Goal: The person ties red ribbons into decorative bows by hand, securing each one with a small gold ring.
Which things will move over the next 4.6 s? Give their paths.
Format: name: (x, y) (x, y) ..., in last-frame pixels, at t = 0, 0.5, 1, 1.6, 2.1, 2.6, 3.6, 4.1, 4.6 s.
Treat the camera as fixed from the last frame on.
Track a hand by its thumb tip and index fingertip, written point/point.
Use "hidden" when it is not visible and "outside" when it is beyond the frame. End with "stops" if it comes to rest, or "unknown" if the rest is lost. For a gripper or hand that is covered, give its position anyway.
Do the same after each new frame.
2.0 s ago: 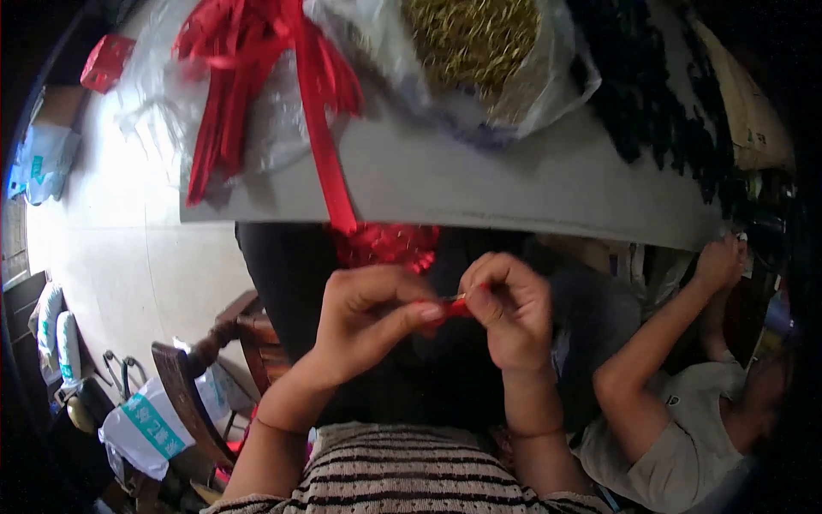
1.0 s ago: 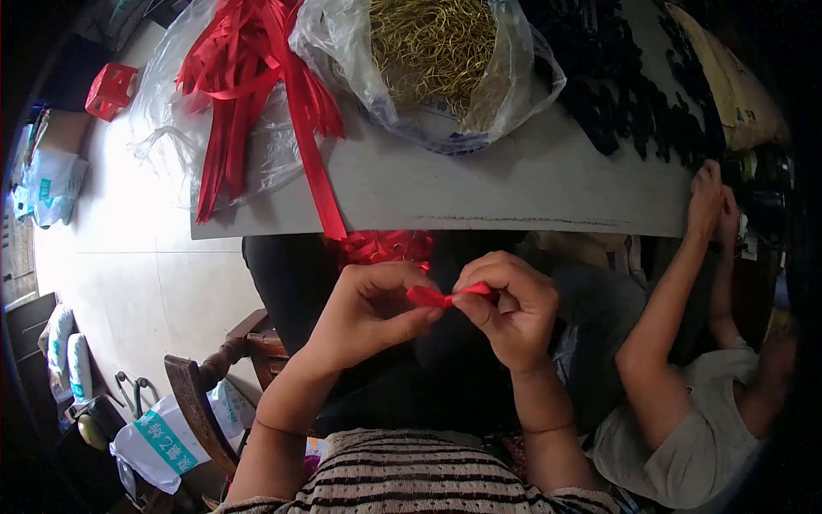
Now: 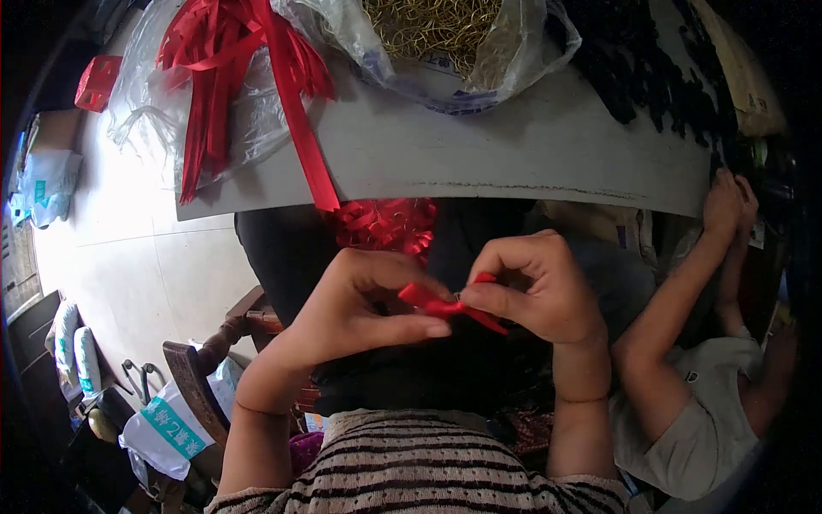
red satin ribbon: (452, 307) (432, 278) (442, 287) hidden hidden hidden hidden hidden hidden
red satin ribbon: (298, 122) (298, 122) (298, 122) (298, 122) (298, 122) (298, 122) (298, 122) (298, 122) (284, 112)
bag of red bows: (385, 227) (385, 227) (385, 227) (385, 227) (385, 227) (385, 227) (390, 228) (387, 235) (369, 235)
left hand: (444, 311)/(431, 310) (446, 285)/(442, 278) (433, 285)/(429, 295) (374, 256)/(373, 239) (359, 243)/(360, 229) (353, 242)/(355, 219) (403, 214)/(404, 179) (411, 195)/(407, 172) (402, 241)/(401, 207)
right hand: (463, 301)/(479, 298) (445, 297)/(459, 287) (450, 286)/(468, 277) (400, 245)/(406, 236) (414, 232)/(415, 217) (453, 223)/(449, 213) (379, 271)/(377, 261) (384, 307)/(373, 293) (361, 197)/(349, 179)

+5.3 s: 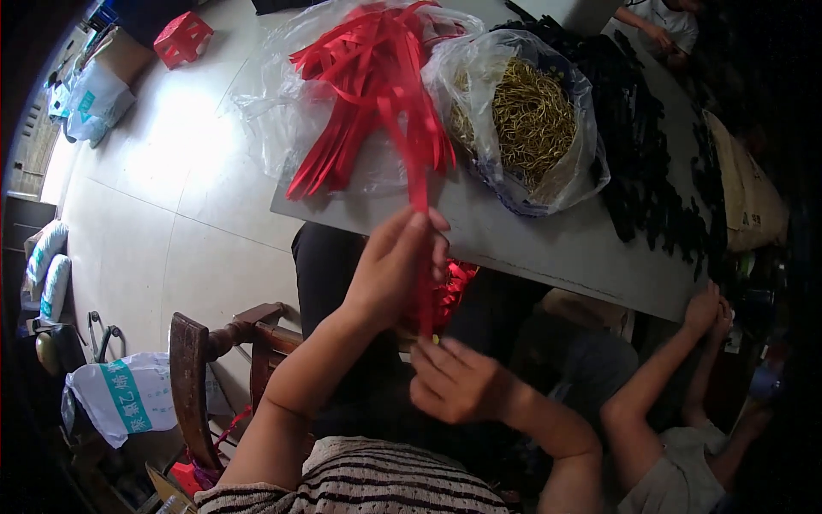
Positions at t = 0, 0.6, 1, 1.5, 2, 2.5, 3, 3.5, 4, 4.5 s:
red satin ribbon: (420, 212) (467, 331) (467, 314) (498, 345) (521, 320) (542, 307) (522, 310) (508, 332) (510, 354) (513, 347)
left hand: (422, 219)/(446, 230) (453, 285)/(458, 316) (468, 296)/(474, 292) (480, 328)/(491, 324) (499, 335)/(515, 301) (494, 342)/(512, 313) (494, 338)/(506, 294) (490, 354)/(501, 330) (492, 368)/(499, 360) (482, 362)/(498, 352)
right hand: (425, 377)/(420, 369) (468, 362)/(468, 356) (420, 420)/(424, 410) (513, 320)/(525, 316) (541, 297)/(551, 298) (577, 281)/(589, 281) (506, 333)/(511, 313) (506, 349)/(511, 331) (511, 361)/(512, 348) (518, 331)/(519, 322)

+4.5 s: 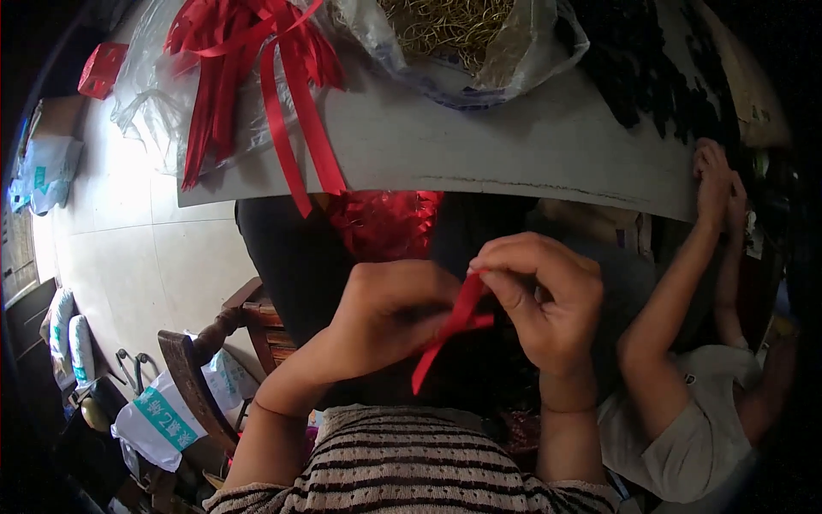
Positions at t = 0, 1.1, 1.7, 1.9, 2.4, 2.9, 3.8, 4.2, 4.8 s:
red satin ribbon: (460, 319) (413, 286) (421, 249) (435, 260) (367, 297) (449, 300) (432, 274) (426, 253) (442, 301)
small gold ring: hidden (501, 27) (484, 191) (442, 216) (552, 210) (484, 243) (464, 254) (434, 234) (454, 285)
left hand: (449, 319)/(465, 304) (415, 291)/(413, 277) (441, 259)/(445, 240) (430, 266)/(438, 242) (375, 321)/(387, 303) (460, 302)/(461, 289) (434, 272)/(438, 256) (430, 253)/(429, 236) (440, 311)/(448, 287)
right hand: (483, 278)/(481, 266) (506, 30)/(506, 30) (503, 191)/(487, 183) (471, 226)/(468, 231) (581, 185)/(558, 223) (502, 216)/(485, 228) (475, 243)/(475, 234) (462, 260)/(468, 231) (454, 301)/(469, 292)

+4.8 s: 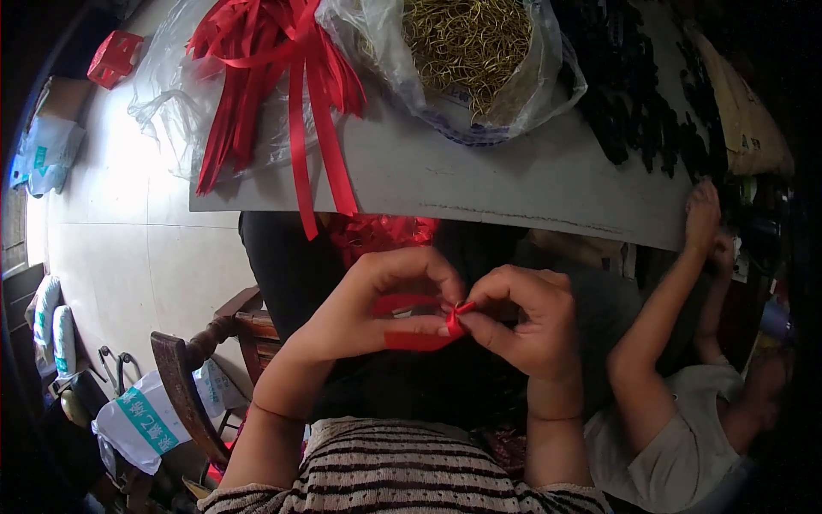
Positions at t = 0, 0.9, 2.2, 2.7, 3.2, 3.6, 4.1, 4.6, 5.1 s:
red satin ribbon: (447, 320) (473, 289) (468, 297) (467, 295) (456, 333) (438, 297) (439, 323) hidden hidden
red satin ribbon: (298, 148) (298, 148) (298, 148) (298, 148) (298, 148) (298, 148) (298, 148) (299, 161) (329, 231)
small gold ring: (459, 306) (481, 272) (468, 287) (459, 276) hidden hidden hidden hidden hidden
left hand: (445, 329)/(453, 307) (439, 301)/(437, 282) (452, 308)/(445, 294) (451, 304)/(448, 288) (439, 328)/(406, 342) (445, 306)/(440, 295) (442, 327)/(433, 322) (384, 295)/(382, 277) (364, 252)/(374, 247)
right hand: (457, 320)/(471, 312) (481, 299)/(494, 288) (483, 290)/(487, 284) (482, 289)/(482, 293) (475, 329)/(484, 323) (455, 309)/(459, 304) (460, 316)/(468, 310) (334, 224)/(312, 212) (410, 283)/(406, 253)

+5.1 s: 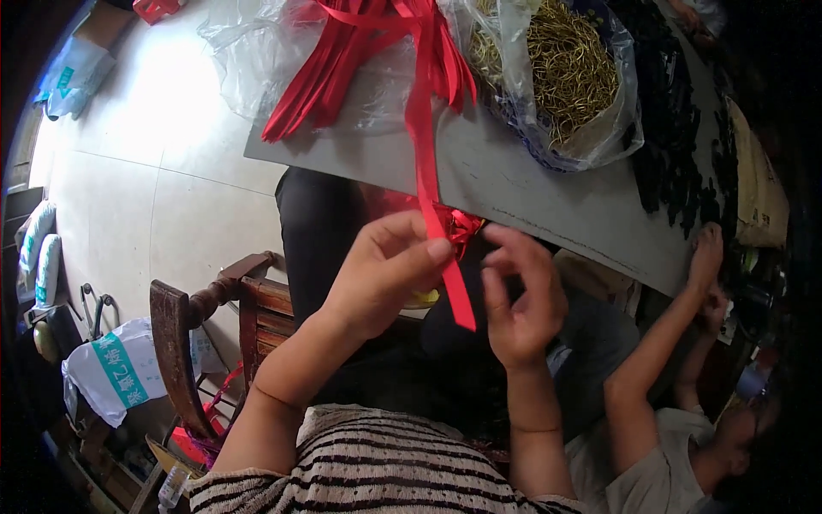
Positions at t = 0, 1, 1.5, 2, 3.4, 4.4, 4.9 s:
red satin ribbon: (429, 212) (486, 307) (490, 278) (484, 301) (488, 341) (500, 310) (509, 323)
small gold ring: hidden hidden hidden hidden hidden (591, 180) (527, 285)
left hand: (443, 241)/(450, 239) (480, 291)/(487, 290) (464, 299)/(487, 258) (458, 287)/(461, 247) (472, 341)/(483, 322) (484, 297)/(504, 286) (504, 313)/(522, 296)
right hand: (480, 280)/(485, 251) (500, 271)/(509, 269) (551, 254)/(572, 252) (487, 318)/(485, 308) (492, 318)/(490, 305) (600, 165)/(598, 176) (543, 276)/(537, 274)

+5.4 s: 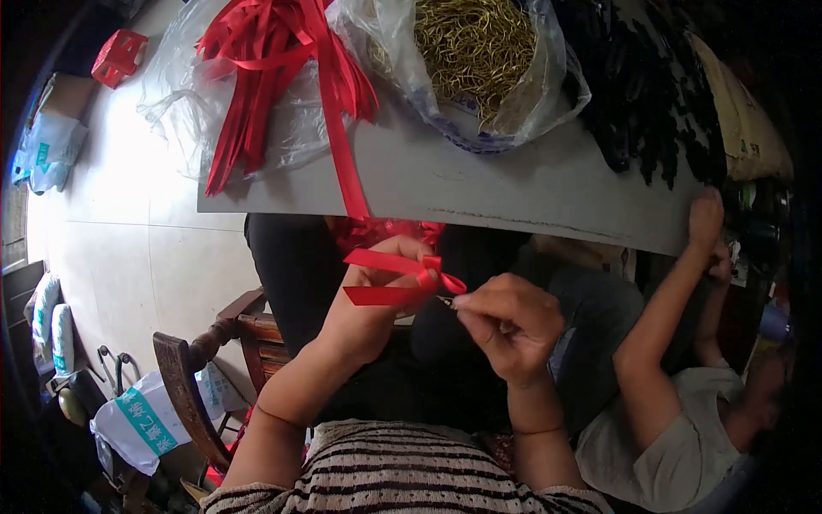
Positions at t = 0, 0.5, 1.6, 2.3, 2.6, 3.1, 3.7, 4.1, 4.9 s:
red satin ribbon: (428, 276) (428, 288) (444, 312) (464, 298) (459, 291) (455, 309) (463, 294) (457, 316) (440, 293)
small gold ring: (446, 302) hidden (446, 288) (457, 286) (457, 286) (457, 295) (457, 307) (457, 315) (450, 285)
left hand: (423, 265)/(421, 254) (439, 302)/(442, 287) (443, 313)/(443, 299) (444, 311)/(452, 302) (451, 302)/(445, 284) (437, 310)/(435, 307) (447, 296)/(445, 285) (433, 315)/(421, 322) (448, 300)/(448, 291)
right hand: (458, 312)/(460, 300) (465, 276)/(461, 261) (461, 306)/(476, 305) (520, 290)/(462, 275) (464, 290)/(481, 287) (468, 302)/(470, 297) (474, 289)/(475, 292) (480, 309)/(485, 309) (447, 319)/(458, 312)

